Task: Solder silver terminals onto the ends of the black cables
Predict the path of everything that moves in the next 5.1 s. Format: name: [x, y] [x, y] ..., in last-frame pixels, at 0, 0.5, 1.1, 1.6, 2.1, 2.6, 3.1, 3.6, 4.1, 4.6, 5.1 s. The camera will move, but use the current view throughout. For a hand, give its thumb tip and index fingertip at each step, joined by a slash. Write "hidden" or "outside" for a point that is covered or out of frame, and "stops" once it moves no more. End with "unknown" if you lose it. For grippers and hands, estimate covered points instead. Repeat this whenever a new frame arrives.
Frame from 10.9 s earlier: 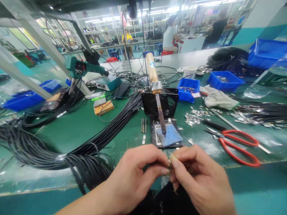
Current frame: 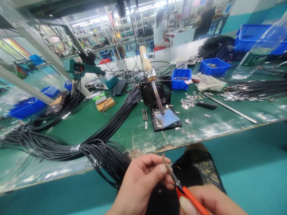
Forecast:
red-handled scissors: hidden hidden [203, 177] [193, 176] [196, 180] [184, 176] [215, 123] stops
black cable with silver terminal: [165, 164] [165, 163] [168, 166] [169, 171] [171, 170] [170, 168] [168, 170] [175, 166] [171, 152] [168, 132] [164, 123]
left hand: [170, 164]/[172, 164] [170, 164]/[172, 163] [172, 169]/[169, 168] [175, 176]/[168, 161] [177, 176]/[172, 166] [173, 176]/[170, 166] [168, 173]/[168, 171] [169, 170]/[178, 173] [176, 155]/[172, 155] [169, 132]/[168, 137] [165, 123]/[162, 128]

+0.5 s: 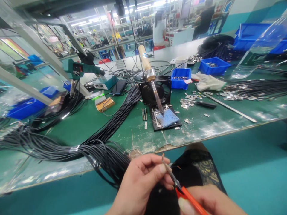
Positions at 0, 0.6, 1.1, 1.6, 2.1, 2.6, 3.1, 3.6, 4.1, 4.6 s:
red-handled scissors: hidden [203, 177] [193, 176] [196, 180] [184, 176] [215, 123] stops
black cable with silver terminal: [165, 163] [168, 166] [168, 171] [170, 170] [170, 168] [168, 170] [175, 166] [171, 152] [167, 132] [164, 123]
left hand: [170, 164]/[171, 163] [172, 169]/[169, 168] [175, 177]/[168, 161] [177, 176]/[172, 166] [173, 176]/[170, 166] [167, 174]/[167, 172] [169, 171]/[178, 173] [176, 155]/[171, 155] [168, 132]/[167, 137] [165, 123]/[161, 128]

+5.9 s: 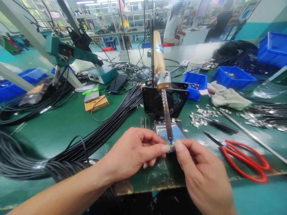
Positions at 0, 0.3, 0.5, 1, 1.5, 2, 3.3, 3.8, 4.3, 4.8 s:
black cable with silver terminal: [172, 146] [172, 146] [172, 146] [172, 146] [171, 147] [171, 147] [170, 148] [175, 166] [170, 149] [172, 148]
left hand: [173, 149]/[168, 154] [173, 149]/[168, 153] [174, 150]/[168, 154] [172, 148]/[168, 155] [173, 150]/[169, 153] [174, 150]/[168, 154] [174, 150]/[168, 151] [181, 171]/[171, 169] [175, 152]/[169, 156] [175, 150]/[170, 154]
right hand: [176, 144]/[170, 148] [176, 144]/[170, 147] [175, 144]/[170, 147] [175, 144]/[169, 147] [175, 145]/[169, 149] [175, 146]/[170, 150] [174, 146]/[168, 151] [178, 160]/[172, 172] [174, 142]/[169, 153] [175, 141]/[170, 151]

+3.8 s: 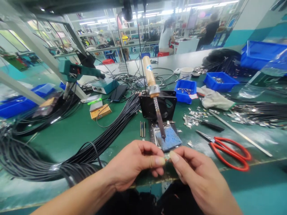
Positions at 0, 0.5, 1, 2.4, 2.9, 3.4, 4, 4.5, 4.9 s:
black cable with silver terminal: [167, 158] [164, 146] [165, 145] [175, 163] [170, 162] [165, 150] [165, 145] stops
left hand: [171, 160]/[165, 162] [168, 148]/[164, 152] [168, 146]/[164, 150] [162, 168]/[175, 164] [164, 163]/[170, 166] [166, 151]/[167, 152] [167, 146]/[166, 148] stops
right hand: [169, 153]/[167, 165] [167, 139]/[164, 150] [168, 138]/[165, 148] [174, 158]/[178, 177] [172, 162]/[180, 177] [164, 150]/[167, 163] [165, 146]/[161, 160] stops

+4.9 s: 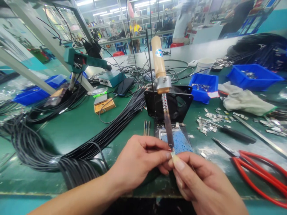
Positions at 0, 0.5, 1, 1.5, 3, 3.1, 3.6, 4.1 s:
black cable with silver terminal: [173, 154] [172, 155] [173, 154] [173, 155] [172, 161] [172, 161] [180, 214] outside
left hand: [177, 156]/[176, 158] [176, 158]/[174, 159] [177, 156]/[174, 157] [176, 156]/[174, 157] [171, 166]/[169, 170] [171, 166]/[169, 170] outside/[175, 214] unknown
right hand: [172, 158]/[164, 170] [171, 157]/[165, 172] [173, 157]/[166, 171] [173, 159]/[166, 172] [174, 155]/[172, 162] [174, 155]/[172, 162] unknown

